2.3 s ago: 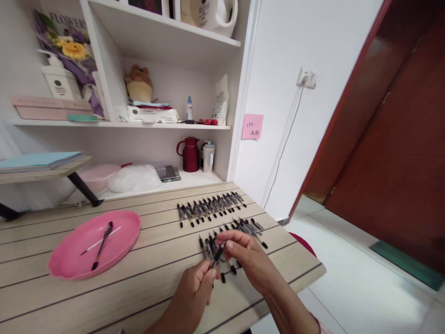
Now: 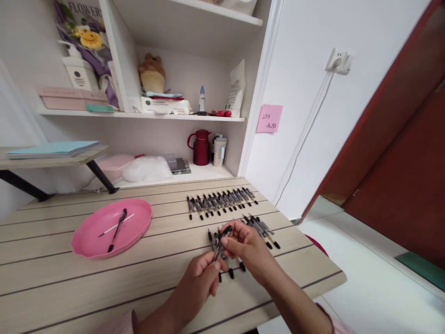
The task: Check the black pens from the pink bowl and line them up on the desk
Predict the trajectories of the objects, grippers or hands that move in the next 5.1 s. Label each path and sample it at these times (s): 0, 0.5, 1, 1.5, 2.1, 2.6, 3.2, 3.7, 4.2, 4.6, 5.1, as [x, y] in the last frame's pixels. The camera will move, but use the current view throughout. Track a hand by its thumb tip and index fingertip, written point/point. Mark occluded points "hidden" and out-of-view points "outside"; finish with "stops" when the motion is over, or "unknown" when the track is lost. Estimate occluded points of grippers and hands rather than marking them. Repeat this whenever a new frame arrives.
black gel pen: [218, 250] [210, 238] [112, 227] [120, 229] stops
black gel pen: [268, 233] [268, 233] [268, 233] [273, 234] [229, 248] [222, 241] [234, 256] [234, 255] [237, 253] [238, 257] [236, 261]
clear and black pen cap: [227, 233] [216, 224] [166, 219] [125, 214] stops
left hand: [222, 261]/[226, 271] [209, 252]/[214, 254] [109, 227]/[108, 232] [167, 230]/[167, 222] [229, 238]/[231, 239] [221, 250]/[224, 260] [233, 265]/[235, 279] [233, 265]/[236, 278] [235, 265]/[238, 279] [238, 268]/[239, 281] [237, 270]/[238, 284]
right hand: [221, 238]/[223, 234] [235, 242]/[233, 226] [288, 251]/[286, 252] [280, 247]/[280, 247] [241, 268]/[240, 271] [274, 232]/[273, 233] [247, 225]/[243, 226] [238, 234]/[236, 239] [246, 232]/[233, 229] [243, 239]/[235, 236] [239, 249]/[240, 245]

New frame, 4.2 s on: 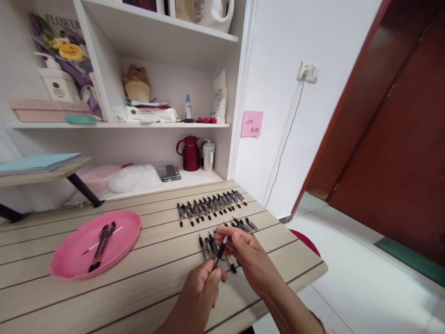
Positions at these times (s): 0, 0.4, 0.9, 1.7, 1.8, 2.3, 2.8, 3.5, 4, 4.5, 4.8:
black gel pen: [219, 255] [220, 259] [219, 262] [218, 259] [216, 258] [215, 257] [215, 257] [199, 239] [163, 240] [131, 241] [112, 242]
clear and black pen cap: [251, 225] [251, 225] [251, 225] [251, 225] [250, 221] [249, 212] [224, 230] [203, 227] [168, 227] [135, 227] [116, 228]
left hand: [223, 268]/[226, 282] [225, 270]/[228, 284] [224, 273]/[227, 286] [221, 273]/[224, 286] [218, 272]/[222, 286] [217, 268]/[221, 284] [216, 272]/[220, 286] [193, 257]/[198, 262] unknown
right hand: [231, 235]/[220, 232] [228, 242]/[221, 239] [225, 251]/[227, 248] [228, 237]/[227, 235] [242, 211]/[241, 214] [249, 216]/[246, 213] [224, 232]/[222, 223] [232, 234]/[228, 221] [267, 252]/[266, 250] [263, 245]/[262, 249] [260, 246]/[259, 248]

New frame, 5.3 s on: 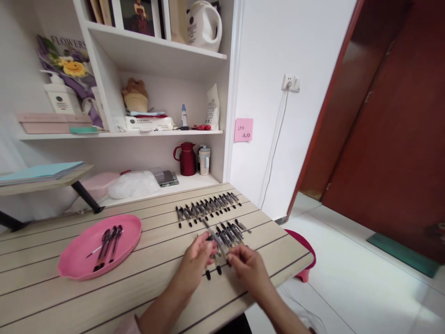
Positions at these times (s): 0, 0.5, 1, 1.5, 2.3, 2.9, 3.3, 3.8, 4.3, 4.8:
black gel pen: [216, 239] [200, 240] [214, 253] stops
clear and black pen cap: [241, 225] [241, 225] [241, 225] [241, 225] [241, 225] [241, 225] [241, 225] [241, 225] [238, 224] [242, 216]
left hand: [211, 243]/[211, 240] [203, 246]/[206, 256] [215, 261]/[217, 274] stops
right hand: [229, 254]/[231, 261] [253, 231]/[251, 231] [234, 226]/[234, 230] [221, 230]/[223, 236] [216, 236]/[217, 239] [218, 240]/[217, 239] [217, 242]/[217, 239] [219, 241]/[214, 238] [238, 219]/[238, 219] [241, 219]/[241, 221]

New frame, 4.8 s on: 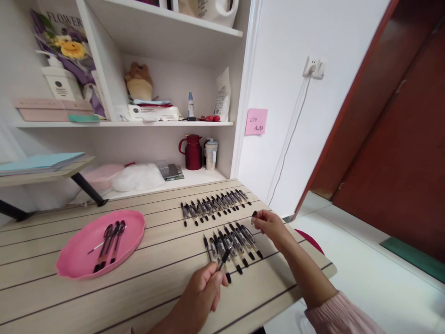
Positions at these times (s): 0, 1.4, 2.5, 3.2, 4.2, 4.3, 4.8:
black gel pen: [223, 261] [218, 260] hidden [125, 240] stops
black gel pen: [252, 243] hidden [250, 242] [221, 244] [225, 257] [230, 260] [234, 263]
clear and black pen cap: [254, 218] [225, 244] hidden [130, 226] stops
left hand: [223, 272]/[225, 286] [221, 270]/[224, 280] [143, 228]/[138, 237] [227, 248]/[229, 249] [228, 269]/[231, 284] [233, 274]/[235, 289] [235, 278]/[237, 295]
right hand: [253, 220]/[252, 222] [219, 249]/[218, 244] [265, 255]/[265, 260] [241, 270]/[242, 276] [261, 242]/[257, 238] [257, 240]/[253, 238] [245, 240]/[243, 235]

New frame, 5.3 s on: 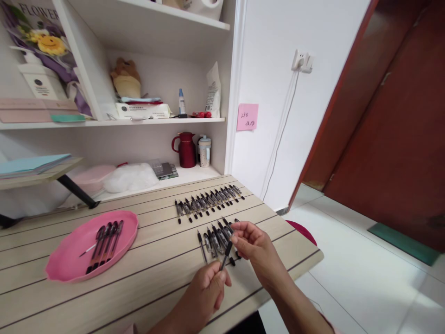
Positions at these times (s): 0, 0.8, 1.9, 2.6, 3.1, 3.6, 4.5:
black gel pen: [226, 255] [224, 252] [225, 256] [224, 255] [219, 251] stops
clear and black pen cap: hidden hidden hidden hidden [240, 221] [233, 216] [225, 232]
left hand: [227, 271]/[229, 285] [225, 271]/[228, 284] [225, 272]/[228, 285] [226, 271]/[227, 284] [223, 264]/[223, 278] stops
right hand: [231, 237]/[232, 229] [228, 241]/[225, 236] [230, 240]/[229, 240] [230, 242]/[226, 238] [243, 224]/[242, 219] [233, 215]/[233, 214] [218, 238]/[219, 240]

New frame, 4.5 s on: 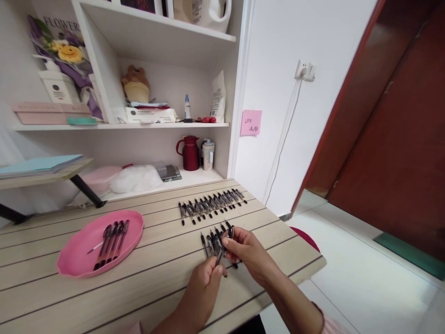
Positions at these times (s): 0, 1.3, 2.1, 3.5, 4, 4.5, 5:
black gel pen: [222, 252] [220, 283] hidden [123, 234] stops
black gel pen: hidden hidden hidden [238, 237] [238, 232] [203, 251] [213, 251]
clear and black pen cap: [229, 234] [224, 270] hidden [128, 220] stops
left hand: [223, 266]/[224, 277] [217, 300]/[224, 312] unknown
right hand: [223, 239]/[223, 242] [229, 244]/[220, 258] [243, 247]/[234, 238] [247, 237]/[249, 243] [247, 247]/[248, 254] [247, 243]/[246, 239] [246, 237]/[243, 235]

